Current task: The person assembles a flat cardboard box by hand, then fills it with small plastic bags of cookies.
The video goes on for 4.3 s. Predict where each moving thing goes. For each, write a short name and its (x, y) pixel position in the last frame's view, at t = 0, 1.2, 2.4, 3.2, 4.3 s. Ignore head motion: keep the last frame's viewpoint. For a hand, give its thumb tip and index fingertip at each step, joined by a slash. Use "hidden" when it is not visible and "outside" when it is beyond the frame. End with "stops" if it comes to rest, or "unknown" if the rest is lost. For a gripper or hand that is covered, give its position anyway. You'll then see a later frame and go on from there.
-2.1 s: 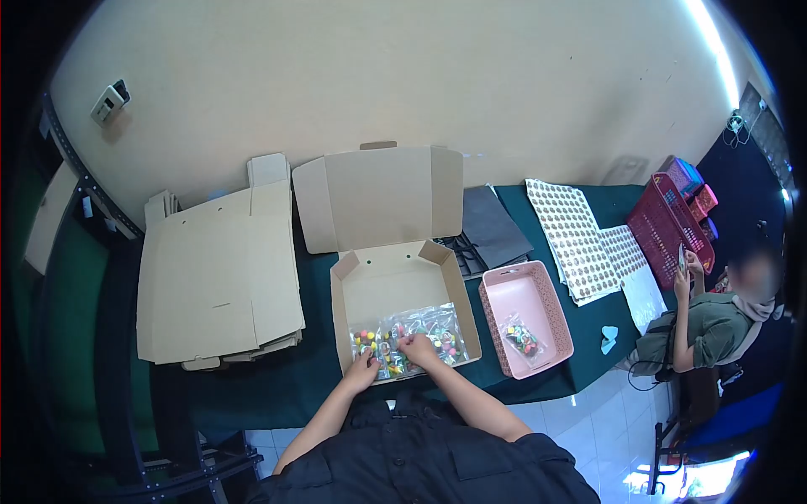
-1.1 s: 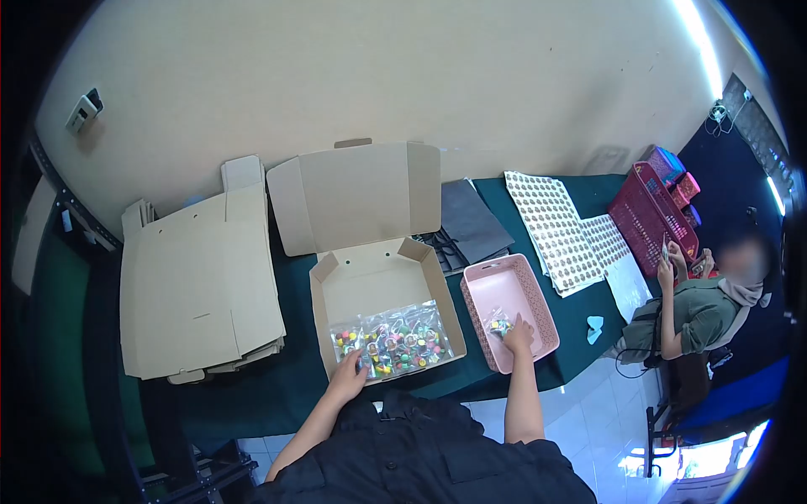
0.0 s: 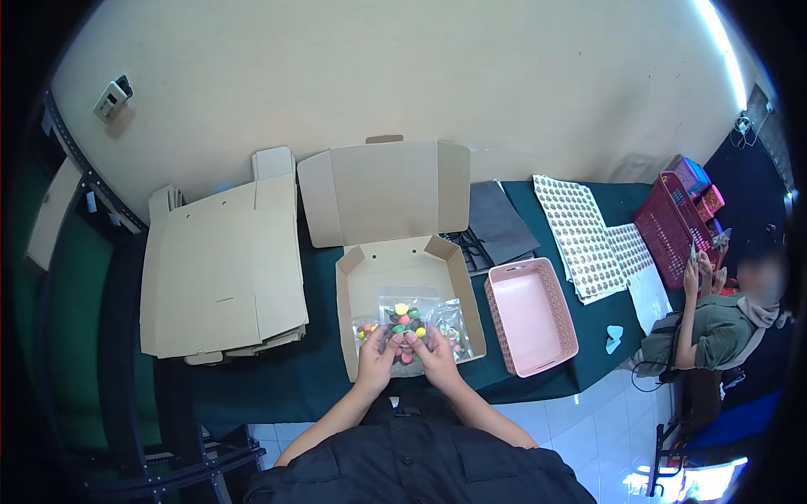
clear plastic bag of colorful cookies: (403, 331) (414, 332) (408, 342) (406, 340) (409, 378)
left hand: (400, 336)/(401, 329) (414, 353)/(409, 333) (410, 352)/(404, 336) (397, 344)/(400, 338) (379, 337)/(390, 338)
right hand: (410, 337)/(410, 334) (421, 333)/(415, 334) (417, 340)/(409, 339) (417, 340)/(408, 339) (430, 334)/(423, 334)

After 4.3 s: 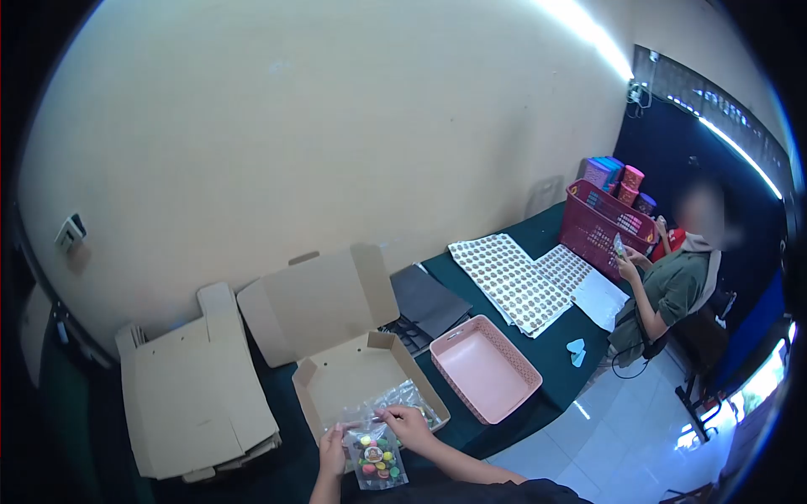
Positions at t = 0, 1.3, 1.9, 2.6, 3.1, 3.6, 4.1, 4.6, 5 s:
clear plastic bag of colorful cookies: (375, 452) (362, 439) (361, 439) (366, 436) (375, 440) (363, 431) (382, 438) (377, 455) (395, 417)
left hand: (340, 427)/(352, 426) (341, 430)/(344, 432) (338, 424)/(342, 426) (359, 432)/(356, 423) (351, 432)/(363, 424) (356, 430)/(362, 426) (388, 449)/(376, 433) (348, 433)/(356, 434) (332, 427)/(346, 421)
right hand: (381, 412)/(377, 415) (374, 418)/(360, 421) (366, 420)/(359, 423) (363, 417)/(362, 404) (383, 404)/(374, 409) (367, 428)/(361, 425) (381, 409)/(376, 412) (376, 426)/(367, 431) (419, 392)/(404, 393)

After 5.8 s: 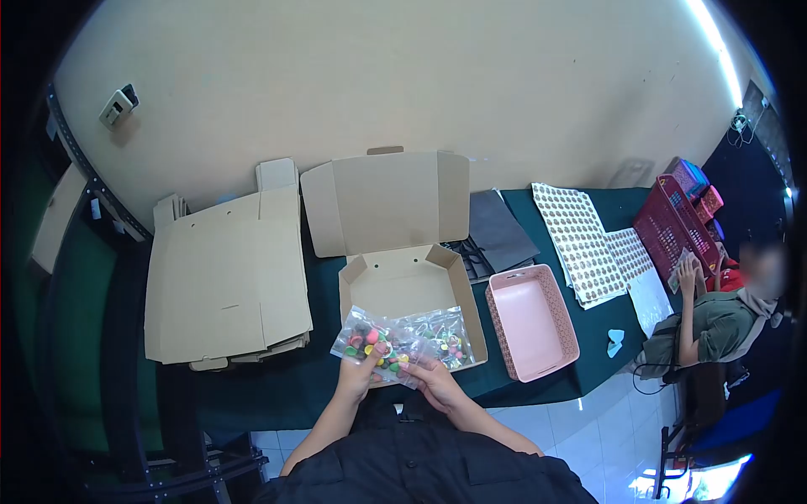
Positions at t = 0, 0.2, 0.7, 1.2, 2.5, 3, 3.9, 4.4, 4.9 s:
clear plastic bag of colorful cookies: (380, 348) (385, 349) (380, 351) (389, 347) (382, 362) (379, 368) (381, 359) (405, 298) (380, 302)
left hand: (382, 347)/(377, 334) (389, 351)/(381, 336) (367, 337)/(368, 330) (357, 336)/(360, 330) (383, 334)/(388, 336) (376, 328)/(383, 334) (347, 323)/(361, 332) (382, 367)/(383, 362) (365, 371)/(363, 359)
right hand: (406, 366)/(399, 357) (401, 370)/(396, 359) (401, 367)/(394, 358) (424, 351)/(413, 352) (399, 348)/(401, 344) (406, 353)/(406, 350) (417, 347)/(410, 352) (436, 302)/(438, 295) (383, 322)/(381, 308)

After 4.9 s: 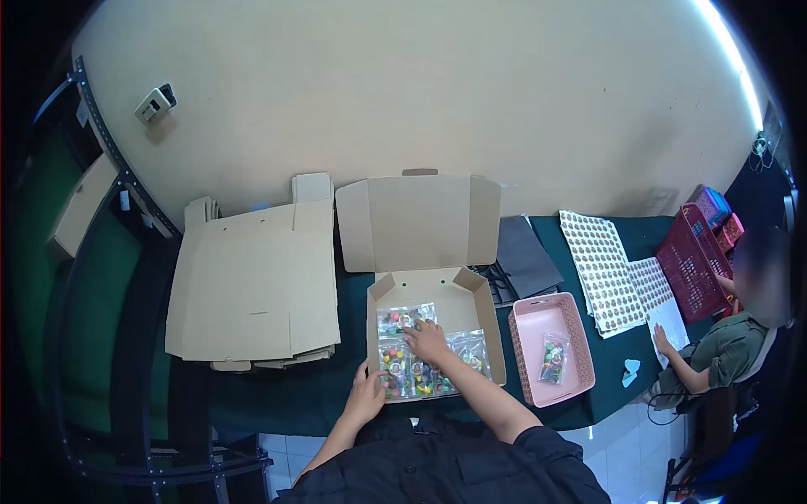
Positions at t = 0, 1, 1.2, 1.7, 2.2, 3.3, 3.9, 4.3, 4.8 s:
clear plastic bag of colorful cookies: (554, 358) (560, 354) (532, 333) (448, 360) (451, 364) (542, 360) (490, 354) (467, 366) (464, 375)
left hand: (386, 386)/(385, 374) (415, 377)/(421, 372) (426, 368)/(430, 361) (438, 365)/(439, 355) (438, 365)/(442, 356) (536, 382)/(525, 362) (485, 372)/(474, 355) (464, 385)/(449, 359) (440, 351)/(442, 356)
right hand: (407, 339)/(406, 325) (547, 356)/(558, 354) (522, 345)/(526, 335) (446, 365)/(440, 360) (450, 370)/(440, 361) (537, 359)/(521, 359) (487, 357)/(475, 355) (472, 340)/(465, 336) (472, 344)/(456, 350)

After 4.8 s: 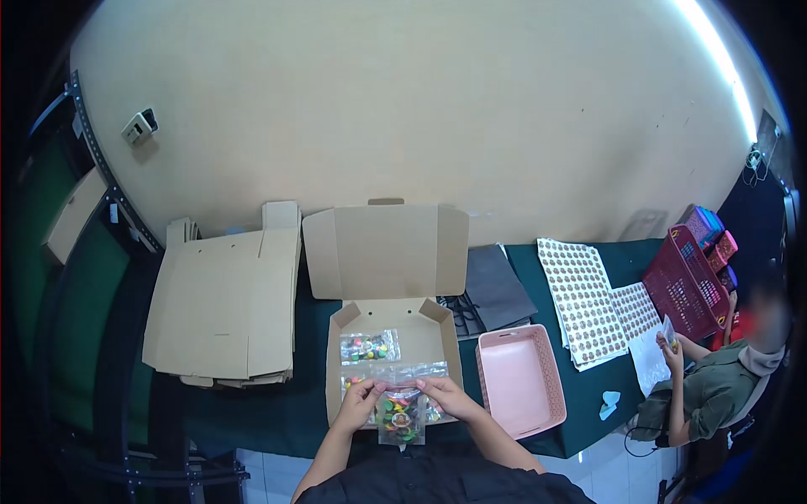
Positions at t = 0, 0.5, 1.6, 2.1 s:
clear plastic bag of colorful cookies: (401, 415) (400, 392) (413, 390) (410, 409)
left hand: (386, 387)/(389, 391) (406, 401)/(392, 372) (409, 398)/(391, 368) (405, 394)/(407, 384)
right hand: (418, 383)/(403, 386) (400, 393)/(396, 373) (426, 385)/(418, 376) (413, 389)/(410, 388)

